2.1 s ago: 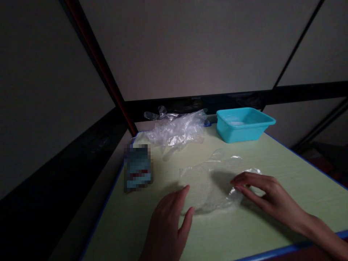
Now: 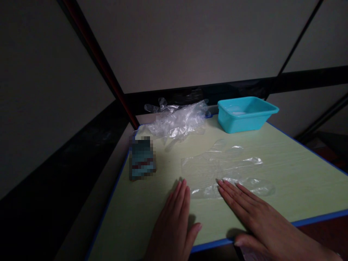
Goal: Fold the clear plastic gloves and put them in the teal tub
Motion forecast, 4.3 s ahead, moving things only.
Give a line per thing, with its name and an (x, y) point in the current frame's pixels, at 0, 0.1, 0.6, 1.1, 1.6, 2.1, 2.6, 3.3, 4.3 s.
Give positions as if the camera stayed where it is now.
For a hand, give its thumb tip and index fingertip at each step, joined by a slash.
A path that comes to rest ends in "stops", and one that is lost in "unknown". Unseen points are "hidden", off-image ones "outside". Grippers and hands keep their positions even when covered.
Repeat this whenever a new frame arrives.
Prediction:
left hand: (193, 220)/(194, 189) (204, 222)/(203, 189) (210, 229)/(205, 190) (203, 226)/(199, 190) (196, 221)/(199, 188) (195, 219)/(199, 188) (199, 218)/(197, 187) (199, 202)/(207, 173) (202, 160)/(212, 153)
right hand: (235, 245)/(221, 193) (235, 245)/(221, 193) (235, 242)/(221, 194) (241, 230)/(231, 186) unknown

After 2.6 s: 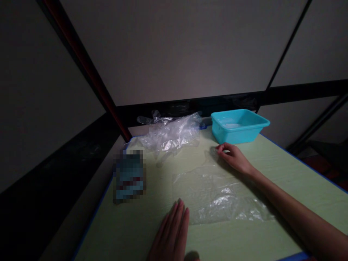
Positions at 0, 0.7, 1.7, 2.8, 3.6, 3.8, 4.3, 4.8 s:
clear plastic glove: (215, 191) (219, 194) (219, 195) (216, 199) (221, 203) (221, 207) stops
left hand: (192, 250)/(189, 212) (192, 231)/(199, 195) (196, 176)/(206, 169) (208, 196)/(213, 197) (235, 239)/(242, 219) (209, 186)/(215, 179) (191, 168)/(196, 164) (191, 161)/(192, 160)
right hand: (217, 151)/(219, 154) (219, 155)/(215, 158) (224, 157)/(224, 164) (222, 170)/(209, 161) (216, 183)/(196, 173) (224, 171)/(207, 160) (226, 158)/(216, 148) (226, 148)/(221, 148)

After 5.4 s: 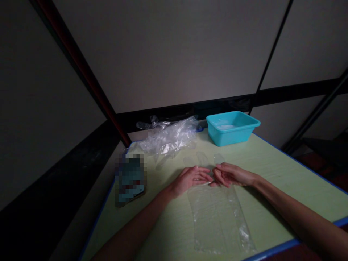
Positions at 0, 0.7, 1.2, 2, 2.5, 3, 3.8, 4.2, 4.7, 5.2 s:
clear plastic glove: (217, 202) (216, 202) (215, 199) (215, 201) (215, 202) (216, 202) (214, 179) (210, 165) (208, 167) (206, 168)
left hand: (198, 165)/(210, 171) (195, 162)/(209, 173) (183, 154)/(200, 161) (188, 156)/(206, 168) (189, 157)/(207, 172) (190, 158)/(207, 172) (189, 158)/(207, 173) (191, 158)/(205, 168) (195, 167)/(203, 165) (195, 167)/(203, 166)
right hand: (215, 164)/(225, 182) (215, 166)/(226, 184) (224, 155)/(232, 172) (223, 172)/(228, 180) (270, 249)/(268, 260) outside (231, 169)/(231, 173) (223, 150)/(225, 152) (225, 164)/(221, 153) (224, 174)/(217, 151)

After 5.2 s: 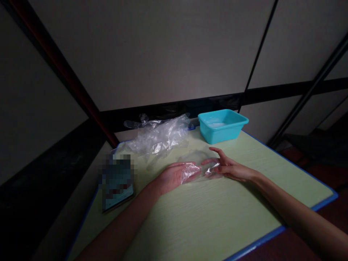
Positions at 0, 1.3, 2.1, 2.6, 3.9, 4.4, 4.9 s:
clear plastic glove: (198, 167) (202, 167) (199, 167) (199, 166) (204, 176) stops
left hand: (188, 166)/(195, 165) (186, 166)/(187, 153) (210, 200)/(206, 174) unknown
right hand: (216, 171)/(209, 149) (217, 167)/(215, 154) (215, 206)/(206, 175) (216, 205)/(207, 174) (189, 187)/(178, 170) (189, 187)/(181, 165) (198, 171)/(191, 154)

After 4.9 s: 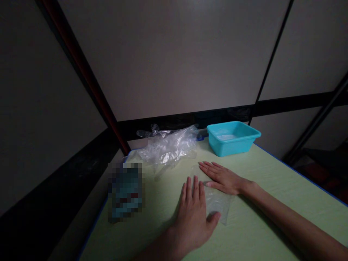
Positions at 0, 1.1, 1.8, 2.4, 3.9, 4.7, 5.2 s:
clear plastic glove: (211, 193) (211, 193) (209, 193) (210, 193) (211, 186) (211, 184) (210, 178)
right hand: (207, 185)/(200, 166) (201, 176)/(194, 163) (202, 175)/(196, 163) (206, 165)/(201, 156) (238, 213)/(240, 219) (240, 205)/(231, 207) (237, 188)/(230, 186)

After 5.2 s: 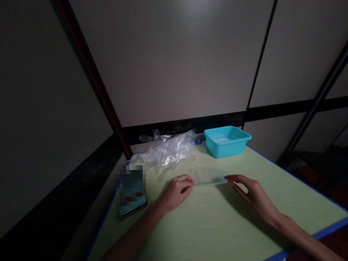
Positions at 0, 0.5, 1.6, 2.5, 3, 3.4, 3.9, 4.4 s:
clear plastic glove: (209, 177) (211, 191) (207, 191) (203, 193) (205, 193) (208, 193) (208, 193) (208, 190)
left hand: (193, 187)/(197, 191) (192, 171)/(189, 175) (185, 180)/(189, 176) (209, 197)/(200, 171) (197, 200)/(191, 173) (183, 168)/(192, 169) (184, 165)/(194, 171) (182, 163)/(193, 171)
right hand: (232, 184)/(226, 183) (232, 179)/(233, 184) (217, 181)/(209, 166) (201, 191)/(199, 171) (201, 191)/(200, 171) (217, 163)/(210, 171) (213, 166)/(213, 180) (233, 199)/(233, 205)

